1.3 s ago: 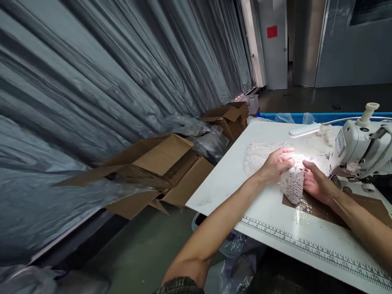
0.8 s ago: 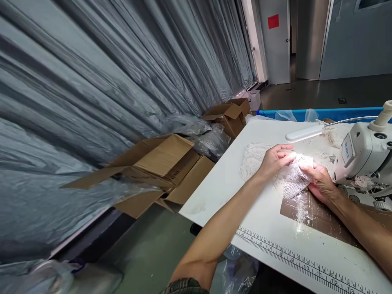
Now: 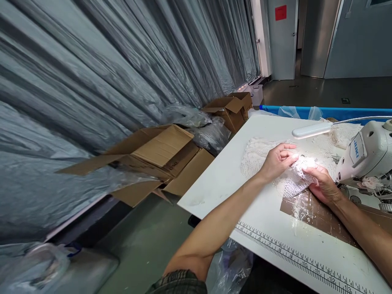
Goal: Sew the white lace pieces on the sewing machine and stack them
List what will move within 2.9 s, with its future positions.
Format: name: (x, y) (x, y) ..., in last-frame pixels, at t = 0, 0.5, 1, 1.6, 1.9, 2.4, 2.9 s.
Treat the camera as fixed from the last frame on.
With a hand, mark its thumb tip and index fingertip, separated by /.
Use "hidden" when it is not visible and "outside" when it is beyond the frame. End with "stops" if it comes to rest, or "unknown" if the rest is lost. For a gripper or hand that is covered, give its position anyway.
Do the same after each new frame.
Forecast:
white lace piece: (298, 175) (303, 183) (284, 179) (286, 176) (285, 175) (292, 191) (321, 217)
left hand: (297, 157)/(296, 148) (306, 172)/(303, 161) (292, 152)/(289, 147) (292, 148)/(291, 152) (286, 137)/(292, 153) (305, 172)/(305, 163) (324, 199)/(327, 189)
right hand: (300, 167)/(303, 170) (307, 167)/(313, 174) (281, 178)/(279, 171) (283, 183)/(280, 169) (285, 181)/(285, 170) (292, 173)/(293, 187) unknown

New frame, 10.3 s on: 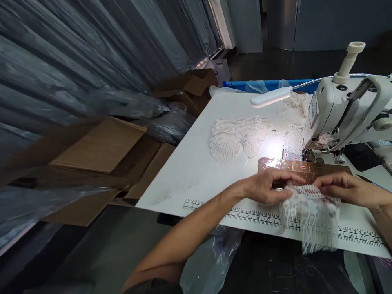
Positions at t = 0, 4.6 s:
white lace piece: (311, 210) (271, 177)
left hand: (291, 195)/(305, 183) (290, 233)/(284, 237)
right hand: (314, 191)/(312, 201) (286, 197)/(280, 191)

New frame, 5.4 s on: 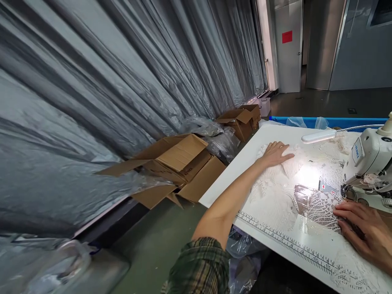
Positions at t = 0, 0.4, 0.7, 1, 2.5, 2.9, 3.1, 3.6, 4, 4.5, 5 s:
white lace piece: (322, 208) (320, 208) (321, 210) (324, 212) (338, 210) (347, 215) (326, 211) stops
left hand: (292, 154)/(289, 145) (299, 151)/(294, 147) (292, 150)/(291, 148) (290, 147)/(288, 145) (327, 201)/(326, 196) (334, 219)/(327, 204) (334, 198)/(327, 199) (322, 209)/(320, 188) stops
right hand: (340, 222)/(332, 215) (340, 227)/(326, 217) (341, 227)/(327, 218) (348, 220)/(337, 210) (361, 210)/(373, 215) (359, 203)/(371, 213) (336, 196)/(335, 202) (340, 210)/(331, 200) (345, 211)/(333, 198) (347, 212)/(335, 204) (348, 220)/(332, 210)

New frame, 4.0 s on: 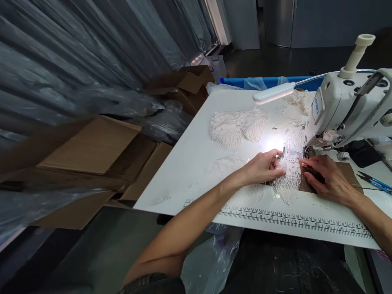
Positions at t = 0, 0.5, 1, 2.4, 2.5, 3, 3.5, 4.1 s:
left hand: (286, 173)/(286, 157) (288, 175)/(286, 158) (287, 174)/(285, 157) (297, 172)/(295, 170) (298, 173)/(295, 168) (299, 169)/(298, 162) (298, 166)/(298, 161) (297, 165)/(302, 162)
right hand: (307, 173)/(296, 163) (309, 173)/(298, 168) (309, 180)/(296, 174) (309, 179)/(297, 176) (309, 179)/(297, 176) (310, 176)/(298, 172) (311, 175)/(298, 169) (311, 174)/(300, 169)

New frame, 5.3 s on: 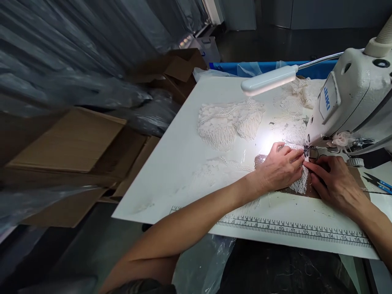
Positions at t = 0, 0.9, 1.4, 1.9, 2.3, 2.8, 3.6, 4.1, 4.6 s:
white lace piece: (299, 176) (299, 166) (304, 170) (302, 172) (303, 171) (304, 169) (302, 168) (303, 164) (304, 161)
left hand: (303, 166)/(301, 159) (297, 159)/(299, 154) (297, 177)/(294, 177) (300, 176)/(299, 174) (302, 172)/(298, 175) (301, 178)/(300, 177) (302, 179)/(299, 180) (303, 177)/(295, 178) (303, 169)/(299, 171)
right hand: (311, 173)/(303, 165) (324, 179)/(310, 167) (313, 190)/(308, 172) (309, 175)/(307, 175) (311, 184)/(300, 176) (317, 183)/(305, 177) (316, 174)/(305, 163) (314, 177)/(303, 168) (316, 169)/(306, 158)

